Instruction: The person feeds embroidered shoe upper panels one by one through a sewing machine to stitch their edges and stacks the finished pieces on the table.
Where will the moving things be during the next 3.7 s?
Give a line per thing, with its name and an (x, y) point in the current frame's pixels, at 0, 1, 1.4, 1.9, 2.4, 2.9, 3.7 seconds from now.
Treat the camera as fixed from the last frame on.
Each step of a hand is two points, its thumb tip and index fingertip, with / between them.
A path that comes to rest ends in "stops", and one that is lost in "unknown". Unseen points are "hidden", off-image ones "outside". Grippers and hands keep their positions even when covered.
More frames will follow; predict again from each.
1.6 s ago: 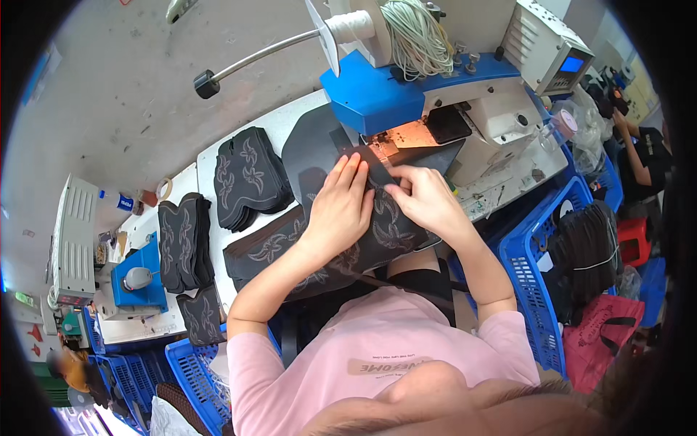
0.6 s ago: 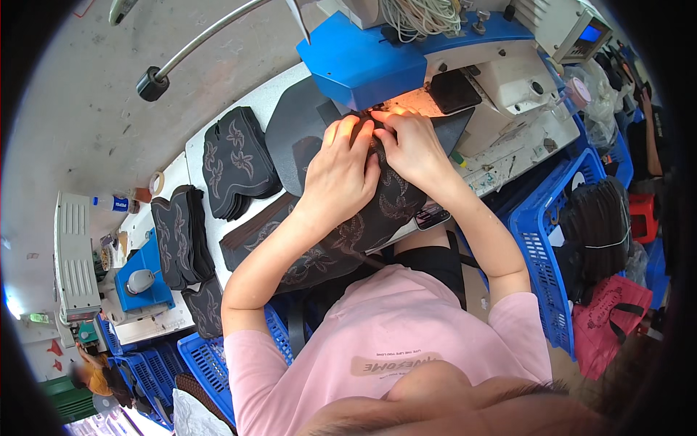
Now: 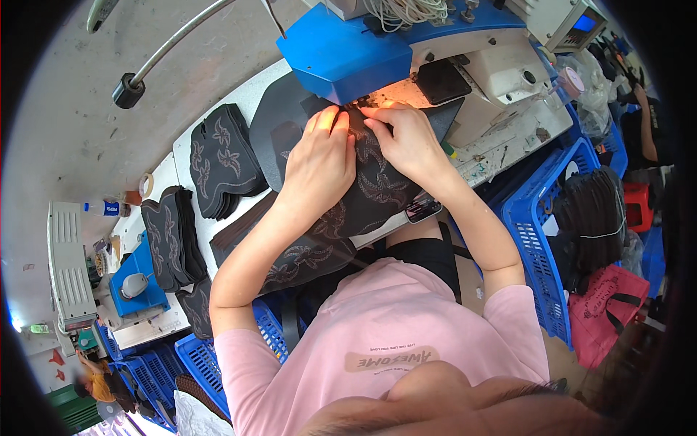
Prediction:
black embroidered shoe upper panel: (362, 180) (309, 131) (290, 116) (268, 107) (338, 199) (348, 200) (335, 190)
left hand: (351, 137)/(344, 116) (349, 132)/(336, 110) (350, 134)/(330, 106) (333, 109)/(318, 89) (338, 157)/(326, 130) (354, 156)/(355, 126) (351, 143)/(350, 120)
right hand: (370, 120)/(367, 115) (370, 121)/(368, 114) (368, 126)/(360, 120) (364, 131)/(355, 121) (364, 141)/(368, 127) (369, 137)/(367, 125) (365, 124)/(366, 111)

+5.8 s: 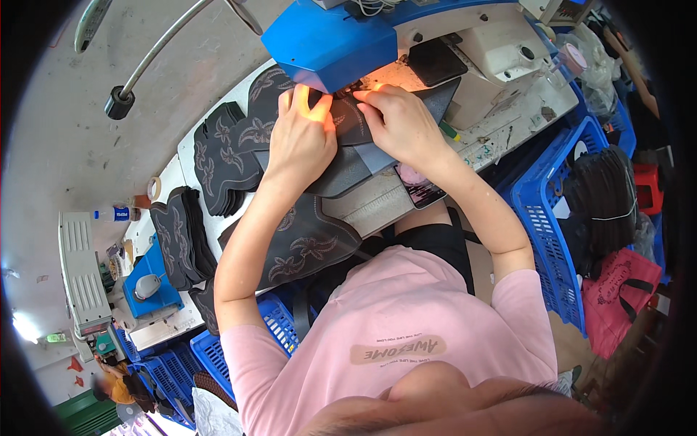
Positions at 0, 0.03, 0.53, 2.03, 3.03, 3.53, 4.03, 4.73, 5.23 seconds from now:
black embroidered shoe upper panel: (292, 118) (289, 118) (283, 111) (138, 229) (285, 252) stops
black embroidered shoe upper panel: (221, 156) (221, 156) (221, 156) (221, 156) (221, 154) (233, 124) (350, 196) (350, 184) (352, 165)
left hand: (329, 114)/(329, 98) (328, 114)/(327, 98) (336, 128)/(337, 109) (174, 240)/(152, 211) (259, 176)/(249, 174) (237, 168)/(240, 166) (349, 151)/(336, 118) (356, 137)/(349, 104) (350, 127)/(342, 102)
right hand: (364, 106)/(360, 97) (363, 107)/(360, 97) (358, 117)/(355, 109) (365, 112)/(359, 108) (366, 111)/(358, 107) (350, 107)/(363, 117) (377, 154)/(374, 128) (364, 110)/(358, 96) (366, 103)/(363, 98)

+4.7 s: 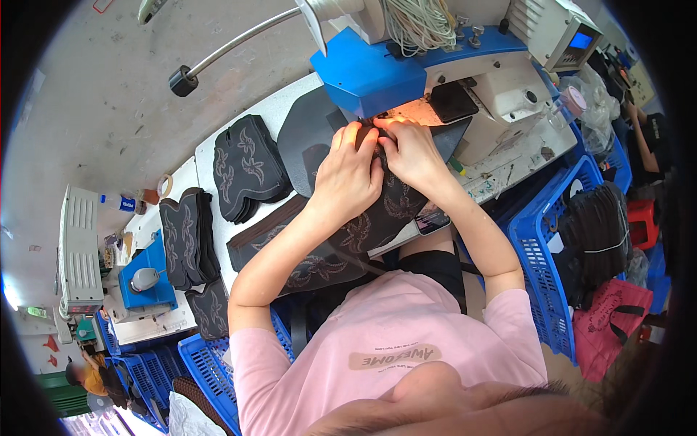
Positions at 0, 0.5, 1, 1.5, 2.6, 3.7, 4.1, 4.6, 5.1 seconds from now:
black embroidered shoe upper panel: (368, 202) (372, 186) (353, 172) (323, 141) (310, 144) (348, 190) (348, 191) (343, 183) (342, 176)
left hand: (376, 161)/(372, 131) (371, 152)/(366, 129) (367, 146)/(363, 131) (367, 144)/(359, 126) (348, 151)/(326, 125) (369, 158)/(372, 134) (368, 157)/(367, 135) (367, 158)/(366, 134) (372, 154)/(367, 133)
right hand: (385, 139)/(380, 125) (388, 132)/(385, 128) (388, 134)/(384, 126) (388, 134)/(385, 129) (374, 150)/(375, 137) (383, 137)/(381, 126) (383, 138)/(383, 129) (385, 142)/(388, 135) (397, 124)/(393, 119)

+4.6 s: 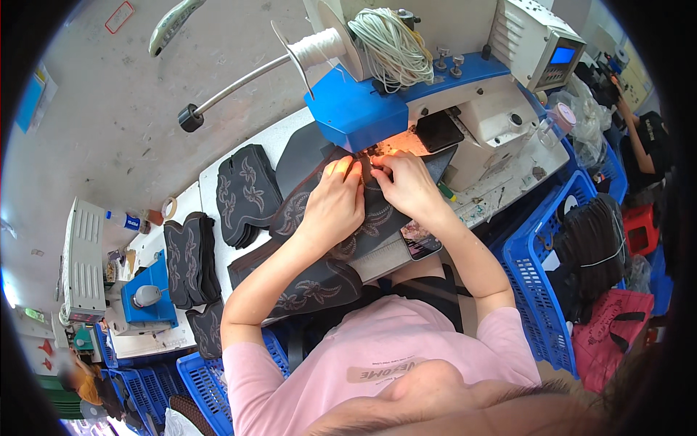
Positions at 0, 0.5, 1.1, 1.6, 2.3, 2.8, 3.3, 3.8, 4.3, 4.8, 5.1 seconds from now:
black embroidered shoe upper panel: (338, 213) (337, 205) (314, 172) (305, 165) (306, 185) (191, 239) (286, 277) hidden hidden hidden hidden
stack of black embroidered panels: (303, 286) (303, 286) (303, 286) (303, 286) (303, 286) (303, 286) (303, 286) (290, 275) (290, 275) (279, 277) (274, 277)
left hand: (359, 188)/(358, 166) (363, 185)/(360, 165) (344, 177)/(350, 158) (350, 186)/(354, 169) (356, 207)/(345, 175) (182, 255)/(169, 220) (322, 295)/(310, 276) (258, 276)/(246, 265) (251, 270)/(245, 269) (288, 285)/(253, 251) (316, 314)/(263, 287)
right hand: (376, 173)/(379, 166) (387, 155)/(383, 151) (380, 164)/(375, 157) (373, 175)/(369, 169) (376, 173)/(368, 166) (379, 170)/(372, 163) (366, 228)/(363, 227) (320, 246)/(333, 236) (325, 253)/(333, 224) (328, 255)/(336, 219) (335, 257)/(343, 228)

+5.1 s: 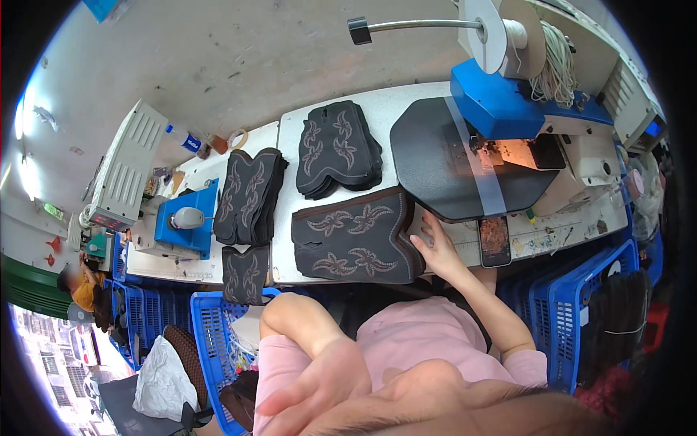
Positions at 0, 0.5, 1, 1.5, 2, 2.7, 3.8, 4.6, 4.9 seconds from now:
stack of black embroidered panels: (355, 237) (361, 239) (361, 239) (354, 241) (348, 244) (347, 245) (354, 231) (355, 238) (338, 248)
left hand: (404, 287)/(372, 240) (367, 391)/(281, 423) unknown
right hand: (411, 238)/(425, 212) (413, 243)/(425, 215) (416, 239)/(426, 214) (391, 230)/(417, 201) (380, 215)/(407, 184) (376, 214)/(389, 202) (381, 204)/(382, 205) (387, 223)/(394, 207) (363, 223)/(369, 201)

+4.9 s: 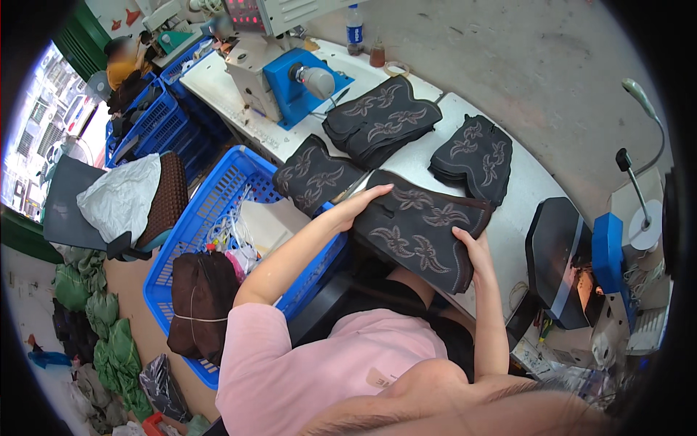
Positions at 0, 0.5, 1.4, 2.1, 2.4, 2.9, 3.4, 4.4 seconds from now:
stack of black embroidered panels: (419, 229) (386, 203) (372, 109) (382, 103) stops
black embroidered shoe upper panel: (475, 156) (475, 156) (475, 156) (475, 156) (475, 156) (477, 155) (475, 154) (528, 289)
left hand: (390, 188)/(397, 199) (325, 203)/(338, 196) (336, 119)/(331, 127) (381, 160)/(363, 135) (447, 194)/(439, 161) (469, 198)/(474, 185) (467, 193)/(468, 184) (542, 274)/(555, 264)
right hand: (455, 230)/(464, 217) (418, 181)/(426, 157) (400, 100)/(409, 85) (574, 419)/(616, 378) outside unknown

